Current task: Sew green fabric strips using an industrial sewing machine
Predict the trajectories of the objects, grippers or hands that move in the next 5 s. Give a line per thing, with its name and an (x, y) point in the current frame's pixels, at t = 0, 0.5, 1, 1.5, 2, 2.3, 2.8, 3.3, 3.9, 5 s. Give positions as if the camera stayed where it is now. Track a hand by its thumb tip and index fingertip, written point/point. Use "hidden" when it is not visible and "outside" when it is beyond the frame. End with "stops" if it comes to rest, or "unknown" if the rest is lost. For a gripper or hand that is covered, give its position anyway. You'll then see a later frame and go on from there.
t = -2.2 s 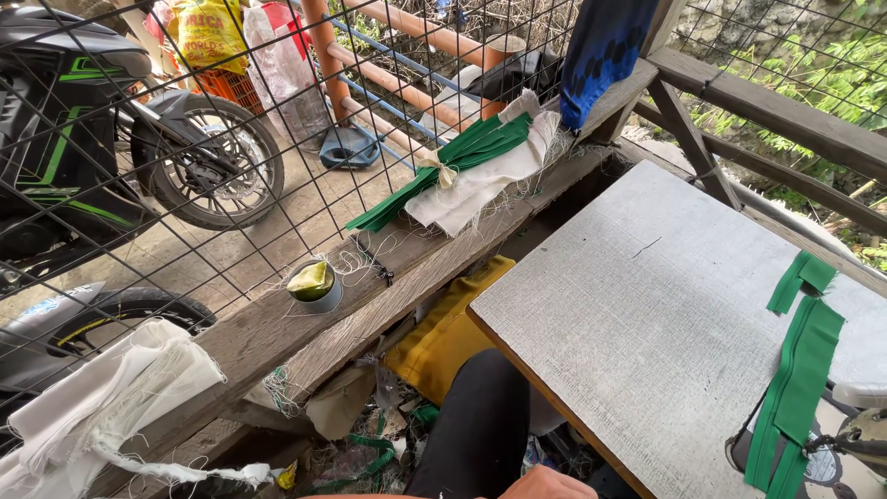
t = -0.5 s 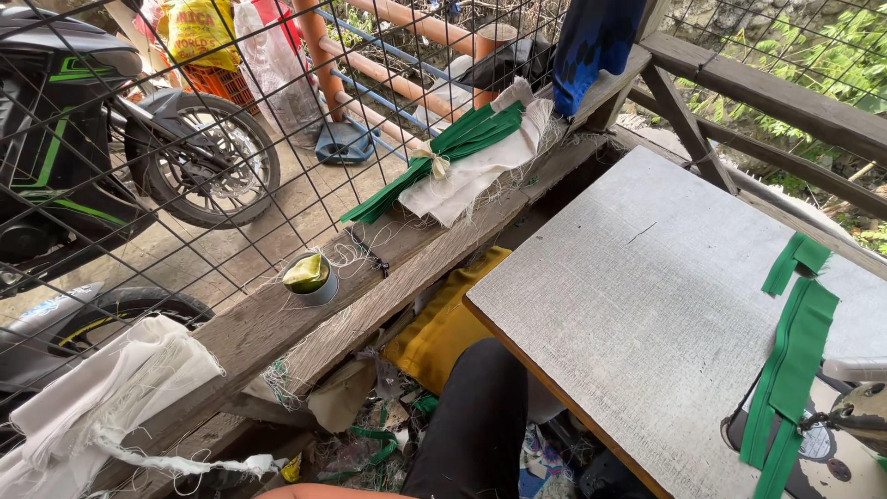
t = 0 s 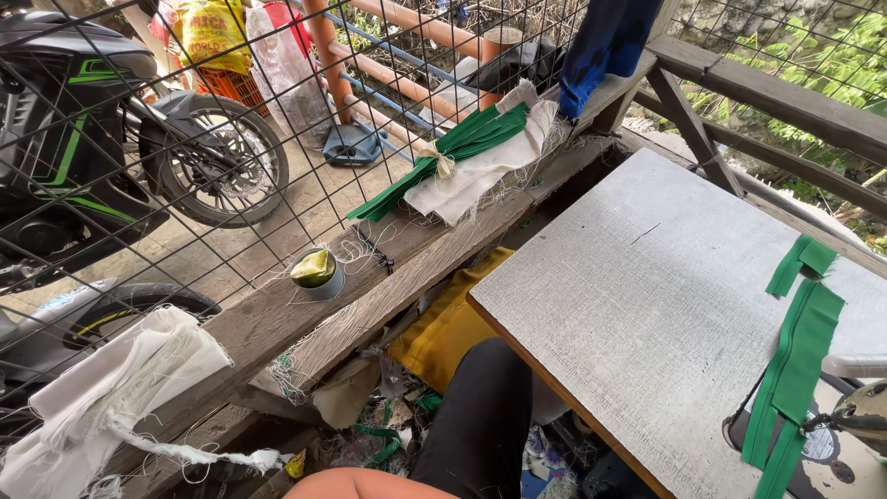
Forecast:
green zipper tape: (780, 463) (780, 463) outside outside outside outside outside outside outside outside

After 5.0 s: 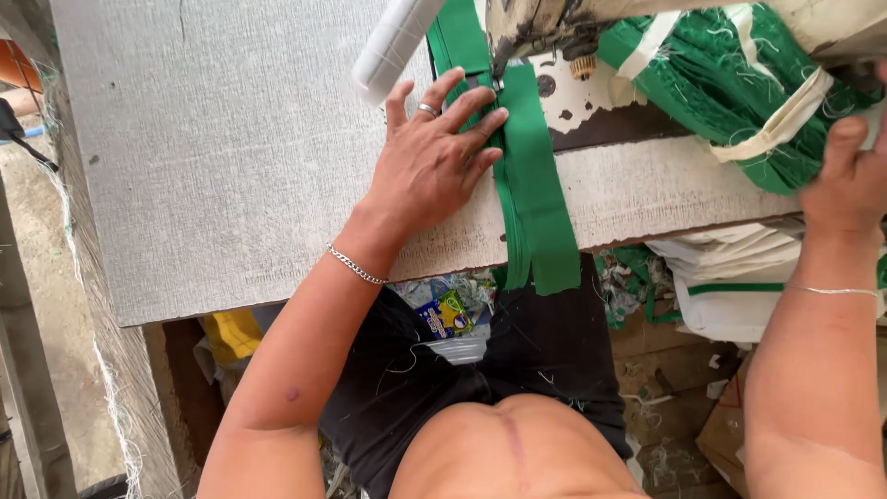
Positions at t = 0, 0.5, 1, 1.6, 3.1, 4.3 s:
green fabric strip: (538, 180) (535, 188) (531, 191) (528, 180) (526, 186) (515, 199)
green zipper tape: (511, 201) (509, 203) (502, 206) (498, 204) (498, 197) (495, 228)
left hand: (498, 154)/(501, 119) (496, 156)/(499, 126) (493, 154)/(493, 124) (484, 146)/(490, 120) (499, 291)/(492, 277) (511, 300)/(513, 304)
right hand: (857, 128)/(861, 113) (867, 293)/(809, 259) unknown

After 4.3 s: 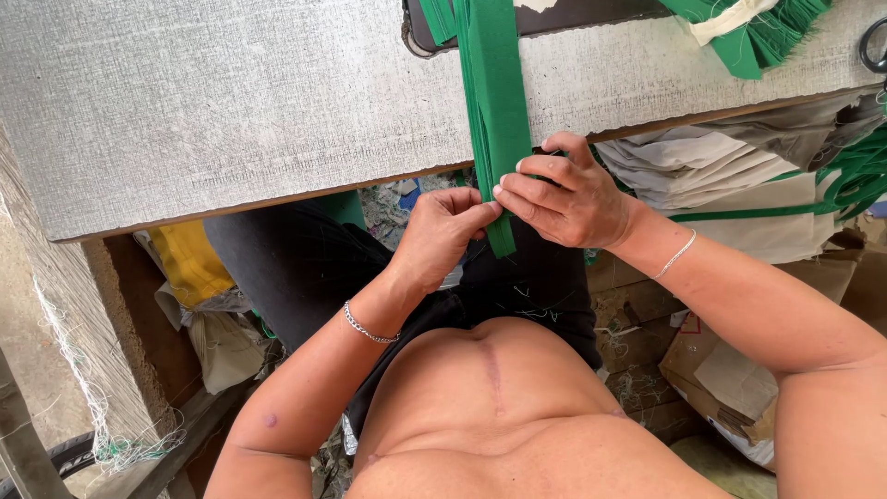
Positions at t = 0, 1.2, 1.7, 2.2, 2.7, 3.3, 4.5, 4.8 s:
green fabric strip: (500, 90) (506, 68) (507, 62) (509, 65) (513, 58) (511, 64) (513, 69) (510, 62)
green zipper tape: (480, 125) (484, 108) (487, 98) (485, 96) (491, 95) (487, 97) (488, 106) (487, 98)
left hand: (496, 210)/(497, 214) (472, 63)/(478, 26) (485, 142)/(490, 102) (478, 60)/(485, 30) (489, 81)/(479, 22) (492, 129)/(481, 23) (484, 90)/(481, 23) (485, 94)/(481, 28)

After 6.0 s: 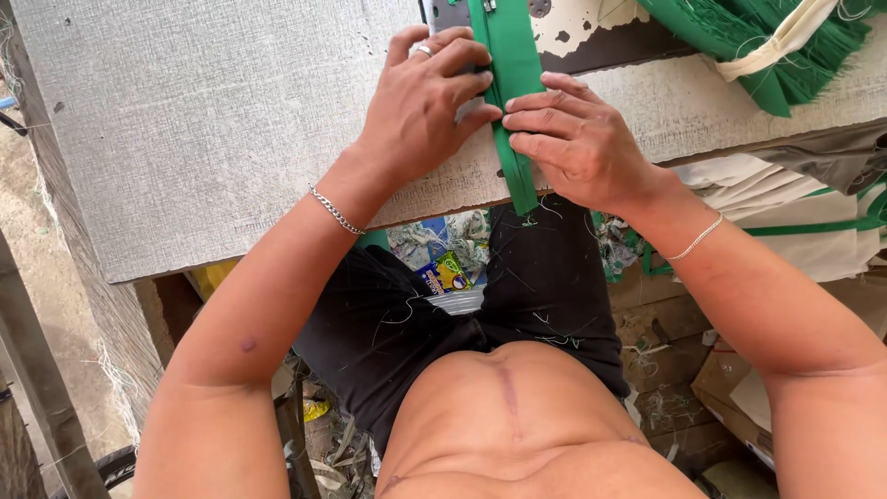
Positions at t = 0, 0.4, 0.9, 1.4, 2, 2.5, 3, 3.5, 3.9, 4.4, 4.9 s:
green fabric strip: (518, 69) (521, 67) (516, 67) (522, 64) (519, 75) (521, 81) (522, 77) (524, 76) (523, 69) (522, 33) (516, 34)
green zipper tape: (503, 118) (503, 115) (498, 115) (503, 117) (502, 125) (500, 116) (498, 107) (504, 121) (503, 118) (500, 100) (502, 105)
left hand: (501, 111)/(490, 84) (496, 121)/(497, 78) (507, 118)/(491, 56) (493, 105)/(495, 46) (511, 178)/(502, 120) (516, 192)/(522, 179) (532, 195)/(520, 185) (492, 96)/(499, 39) (500, 134)/(496, 75) (496, 99)/(494, 37) (498, 125)/(501, 73)
right hand: (521, 137)/(510, 147) (520, 137)/(510, 143) (516, 140)/(509, 143) (522, 143)/(517, 147) (536, 167)/(511, 153) (531, 162)/(515, 155) (530, 173)/(510, 159) (534, 175)/(509, 165) (534, 176)/(509, 165) (517, 125)/(501, 117) (523, 100)/(512, 102)

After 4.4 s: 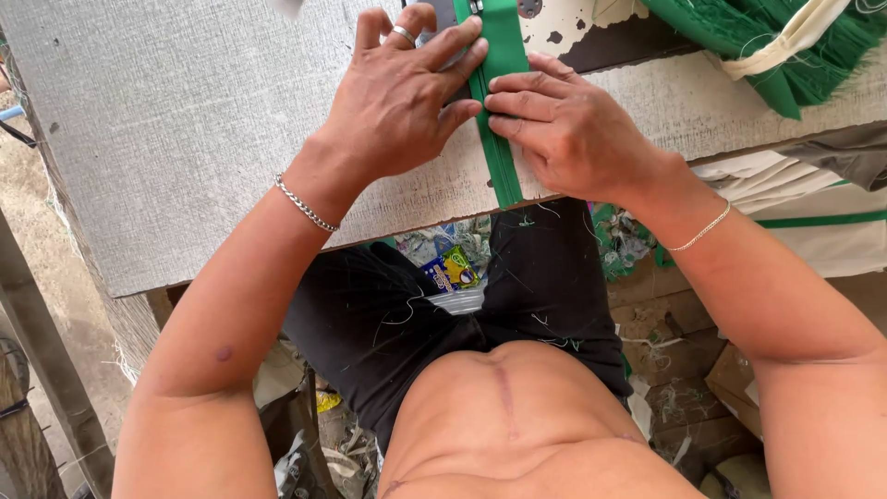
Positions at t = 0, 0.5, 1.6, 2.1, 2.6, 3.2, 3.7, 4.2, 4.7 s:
green fabric strip: (507, 42) (499, 44) (494, 34) (502, 51) (504, 71) (496, 3) (494, 10) stops
left hand: (482, 111)/(480, 46) (485, 138)/(486, 84) (494, 75)/(468, 85) (479, 78)/(466, 84) (474, 59)/(465, 70) (484, 65)/(469, 76) (501, 118)/(474, 79) (490, 125)/(482, 76) (491, 135)/(481, 85)
right hand: (505, 137)/(488, 129) (509, 113)/(497, 115) (496, 77)/(498, 73) (502, 76)/(502, 73) (504, 69)/(497, 66) (495, 67)/(511, 61) (491, 83)/(488, 71) (499, 98)/(494, 78) (499, 96)/(491, 78)

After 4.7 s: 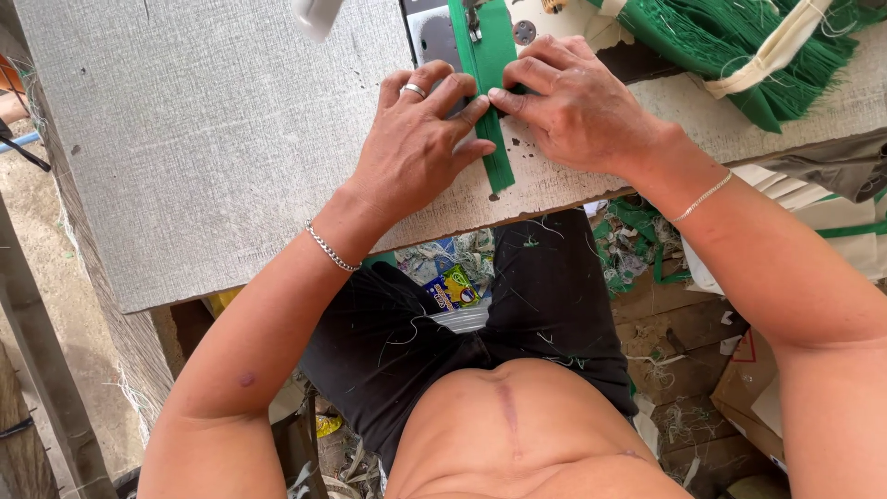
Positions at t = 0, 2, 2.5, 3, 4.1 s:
green fabric strip: (495, 42) (498, 20) (498, 19) (502, 17) (508, 35)
green zipper tape: (488, 122) (482, 78) (483, 73) (488, 71) (447, 23)
left hand: (493, 151)/(483, 104) (493, 112)/(478, 60) (489, 112)/(477, 65) (494, 107)/(487, 54) (463, 89)/(473, 61)

